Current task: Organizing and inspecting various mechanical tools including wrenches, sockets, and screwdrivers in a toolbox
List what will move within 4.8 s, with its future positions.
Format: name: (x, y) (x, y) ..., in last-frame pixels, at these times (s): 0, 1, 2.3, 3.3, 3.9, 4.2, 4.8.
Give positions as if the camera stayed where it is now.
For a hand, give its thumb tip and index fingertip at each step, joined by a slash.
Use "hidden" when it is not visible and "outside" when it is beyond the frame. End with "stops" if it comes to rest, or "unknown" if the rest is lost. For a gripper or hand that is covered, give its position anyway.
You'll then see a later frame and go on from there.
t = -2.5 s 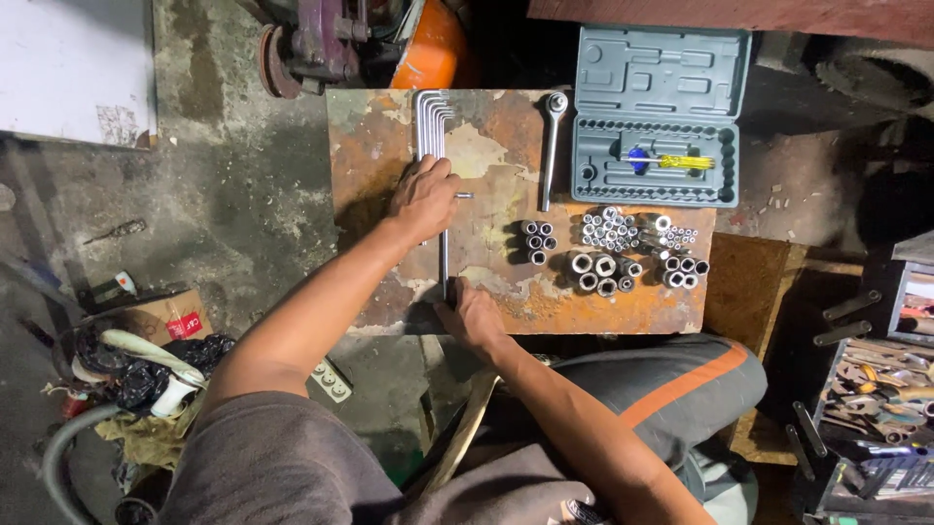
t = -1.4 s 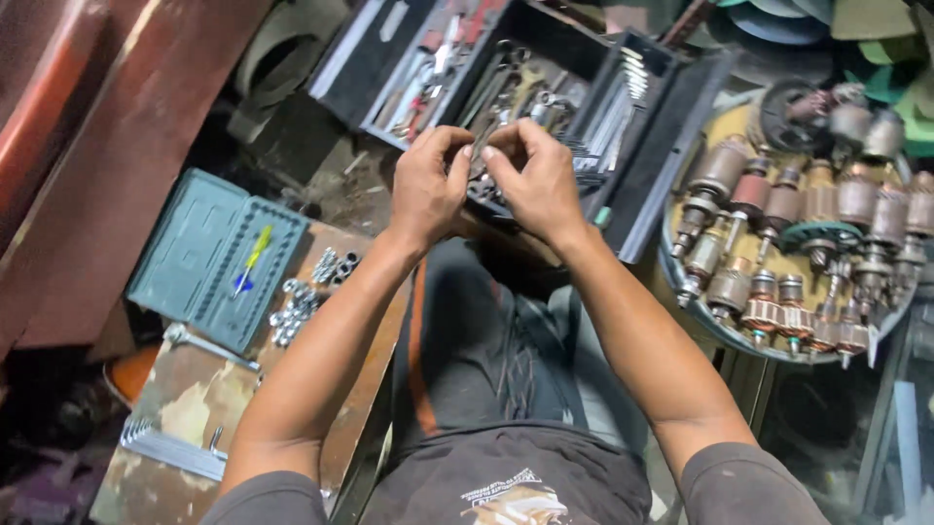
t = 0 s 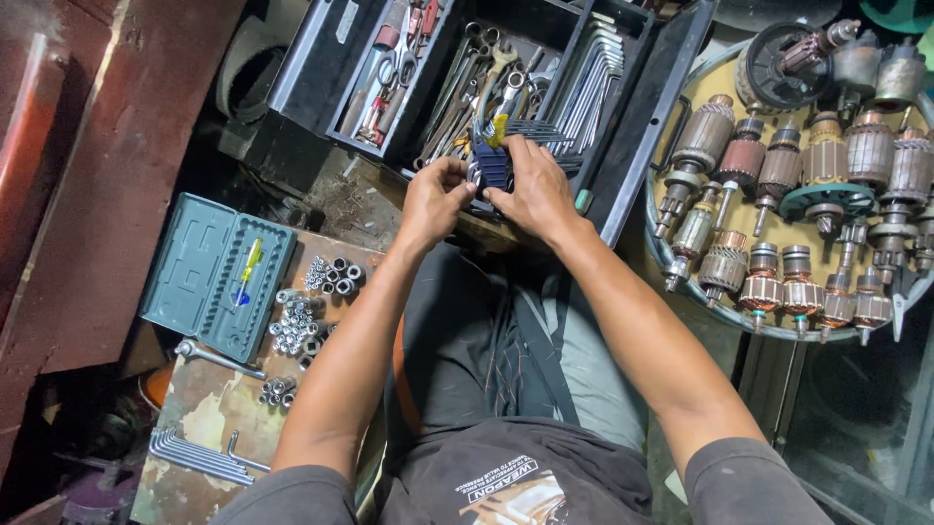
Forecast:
long silver hex key: hidden hidden (394, 204) (526, 307) (456, 303) (455, 316) (440, 335)
hex key set in blue holder: (504, 160) (496, 161) (488, 163) (476, 228) stops
left hand: (474, 188)/(474, 173) (478, 188)/(472, 199) (318, 223)/(329, 239) (444, 304)/(451, 296) (408, 248)/(397, 212) (425, 238)/(417, 209) (434, 268)/(426, 254)
right hand: (492, 195)/(504, 146) (489, 196)/(500, 147) (502, 199)/(513, 152) (530, 313)/(531, 289) (508, 382)/(498, 352) (491, 393)/(477, 370) (506, 342)/(497, 299)

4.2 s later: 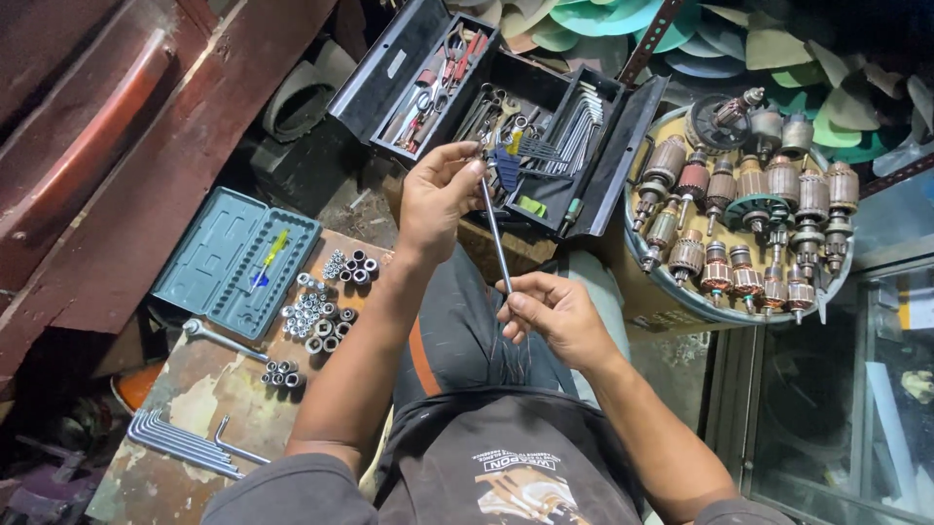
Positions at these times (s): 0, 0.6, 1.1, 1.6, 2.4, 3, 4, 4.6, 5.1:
long silver hex key: (495, 230) (485, 235) (517, 203) (487, 199) (487, 163) (515, 175) (540, 213) (534, 219) (520, 244)
left hand: (481, 163)/(476, 147) (489, 176)/(483, 168) (523, 210)/(521, 198) (529, 218)/(509, 184) (514, 207)/(496, 174) (521, 187)/(526, 173) (537, 224)/(540, 211) (530, 214)/(549, 217) (534, 217)/(542, 212)
right hand: (517, 298)/(506, 285) (533, 250)/(527, 221) (546, 194)/(541, 179) (559, 201)/(559, 187) (554, 234)/(551, 223) (526, 243)/(524, 223) (576, 181)/(560, 181) (566, 184)/(562, 180) (567, 177)/(564, 182)

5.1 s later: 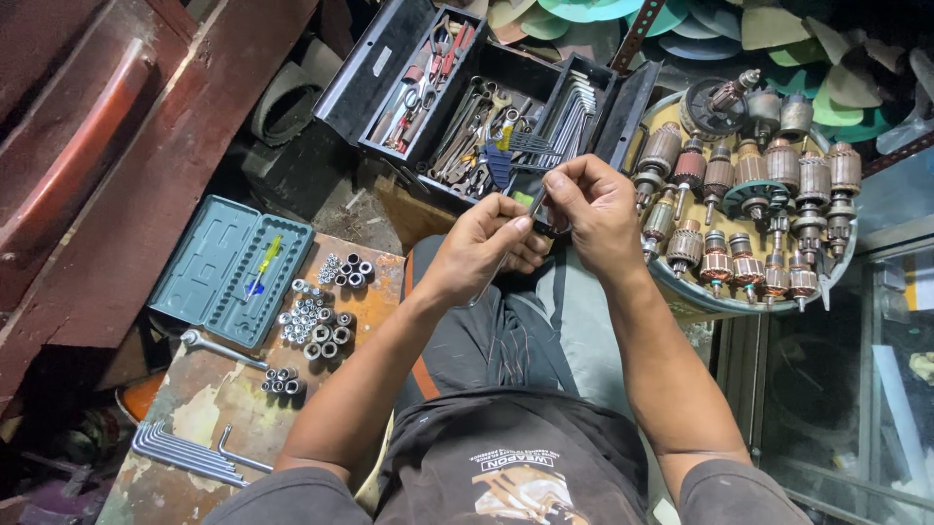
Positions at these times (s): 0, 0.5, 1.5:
long silver hex key: (509, 248) (507, 254) (477, 203)
left hand: (522, 219)/(530, 214) (519, 219)/(537, 222) (438, 171)/(447, 173)
right hand: (553, 177)/(550, 183) (544, 176)/(542, 190) (518, 235)/(509, 214)

